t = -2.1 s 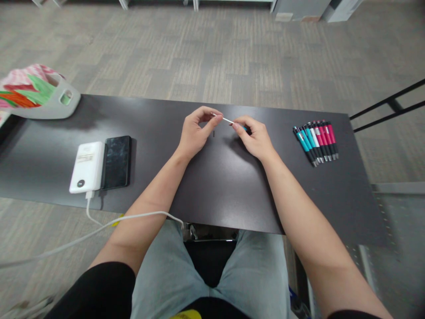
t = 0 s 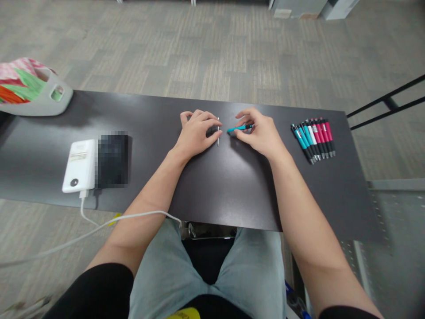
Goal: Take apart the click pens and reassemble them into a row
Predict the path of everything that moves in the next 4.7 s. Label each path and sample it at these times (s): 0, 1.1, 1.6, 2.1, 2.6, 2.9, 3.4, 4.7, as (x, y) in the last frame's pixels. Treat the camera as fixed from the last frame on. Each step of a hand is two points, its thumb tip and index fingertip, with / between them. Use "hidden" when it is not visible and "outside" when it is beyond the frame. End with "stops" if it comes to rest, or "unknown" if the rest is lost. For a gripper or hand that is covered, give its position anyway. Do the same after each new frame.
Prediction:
teal pen barrel: (240, 128) (237, 133) (237, 133) (237, 133) (235, 132) (235, 132) (236, 131) (240, 119)
small white click piece: hidden (224, 135) (225, 134) (226, 133) (226, 133) (226, 133) (226, 133) (220, 112)
left hand: (221, 133)/(223, 131) (221, 133)/(225, 134) (224, 134)/(227, 137) (213, 117)/(216, 119) (193, 107)/(197, 109) unknown
right hand: (232, 134)/(236, 121) (234, 130)/(233, 126) (235, 126)/(234, 125) (233, 129)/(232, 123) (235, 126)/(232, 123) (234, 125)/(232, 122) (235, 124)/(233, 120) (234, 119)/(237, 111)

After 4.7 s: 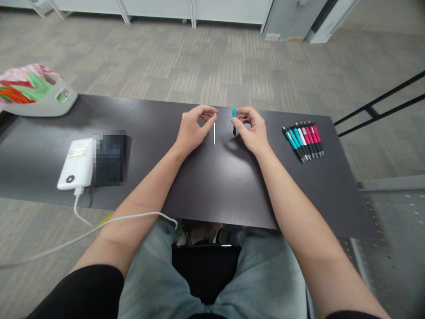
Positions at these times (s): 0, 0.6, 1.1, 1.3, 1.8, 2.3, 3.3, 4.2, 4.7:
teal pen barrel: (234, 121) (228, 123) (227, 125) (227, 124) (231, 120) (242, 113) (227, 125) stops
white ink refill: (214, 132) (214, 132) (214, 132) (214, 132) (215, 133) (220, 121) (215, 115) stops
left hand: (217, 118)/(216, 114) (223, 118)/(217, 114) (227, 120)/(221, 117) (227, 121)/(222, 119) (221, 133)/(210, 134) (214, 126)/(211, 129) (219, 124)/(211, 106) (219, 111)/(210, 112) (218, 109)/(211, 111)
right hand: (229, 121)/(232, 114) (222, 126)/(221, 121) (221, 128)/(220, 123) (221, 128)/(221, 123) (225, 121)/(228, 116) (239, 109)/(237, 104) (220, 128)/(220, 125) stops

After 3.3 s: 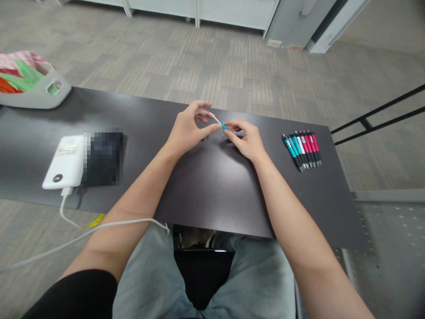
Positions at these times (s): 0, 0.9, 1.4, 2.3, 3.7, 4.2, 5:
left hand: (220, 128)/(212, 109) (221, 115)/(212, 115) (220, 113)/(212, 114) (225, 114)/(214, 115) (229, 120)/(215, 120) (227, 121)/(218, 123) (210, 138)/(209, 134)

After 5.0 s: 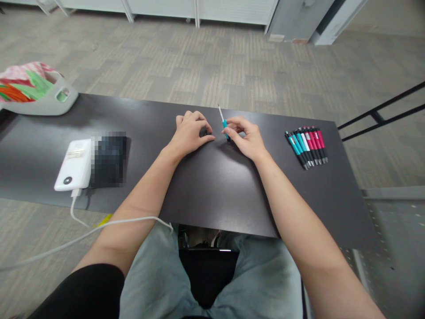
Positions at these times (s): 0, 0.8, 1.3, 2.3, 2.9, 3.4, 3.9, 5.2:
teal pen barrel: (226, 129) (226, 130) (226, 130) (227, 127) (236, 124) (234, 124) (233, 126) (231, 130)
black pen grip section: (204, 135) (204, 135) (204, 135) (207, 131) (200, 107) (204, 111) (217, 119) (217, 123)
small pen spring: hidden (208, 108) (210, 112) (217, 111) (214, 112) hidden hidden hidden
left hand: (212, 138)/(210, 134) (210, 104)/(202, 103) (211, 107)/(204, 105) (207, 138)/(207, 129) (204, 108)/(195, 98) (207, 115)/(198, 102) (217, 122)/(211, 116) (215, 125)/(209, 121)
right hand: (223, 130)/(221, 125) (220, 132)/(220, 129) (220, 133)/(219, 130) (222, 131)/(222, 125) (229, 124)/(227, 121) (227, 125)/(225, 124) (225, 126)/(223, 124) (223, 128)/(224, 129)

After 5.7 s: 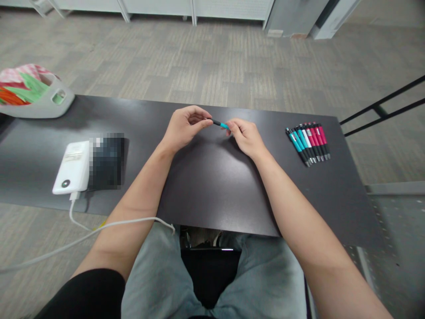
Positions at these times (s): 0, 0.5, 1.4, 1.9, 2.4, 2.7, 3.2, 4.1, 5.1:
teal pen barrel: (227, 128) (227, 128) (230, 127) (229, 127) (234, 122) (233, 123) (231, 125) stops
black pen grip section: (216, 122) (216, 123) (215, 122) (215, 124) (219, 114) (219, 116) (215, 121) stops
metal pen tip cone: hidden hidden hidden hidden hidden (200, 114) (208, 118) hidden hidden
left hand: (214, 124)/(207, 120) (217, 125)/(208, 121) (223, 125)/(210, 123) (220, 119)/(211, 129) (196, 130)/(189, 126) (206, 119)/(198, 117) (214, 122)/(204, 118) (218, 116)/(206, 125) (217, 116)/(206, 127)

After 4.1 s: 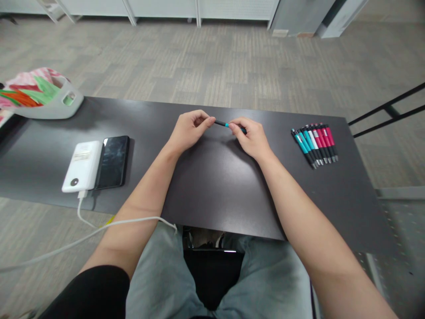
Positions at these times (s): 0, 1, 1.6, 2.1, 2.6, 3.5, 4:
teal pen barrel: (234, 127) (234, 128) (234, 128) (236, 128) (259, 130) (292, 140) (282, 145)
black pen grip section: (219, 122) (219, 124) (219, 124) (222, 124) (242, 119) (272, 143) (287, 155)
left hand: (222, 117)/(210, 126) (221, 116)/(210, 128) (221, 115)/(210, 127) (222, 116)/(212, 126) (214, 123)/(213, 112) (205, 152)/(202, 146) (191, 173)/(191, 168)
right hand: (226, 124)/(227, 130) (222, 127)/(226, 132) (225, 127)/(226, 132) (225, 126)/(229, 133) (256, 131)/(258, 134) (284, 147)/(288, 139) (295, 164)/(289, 159)

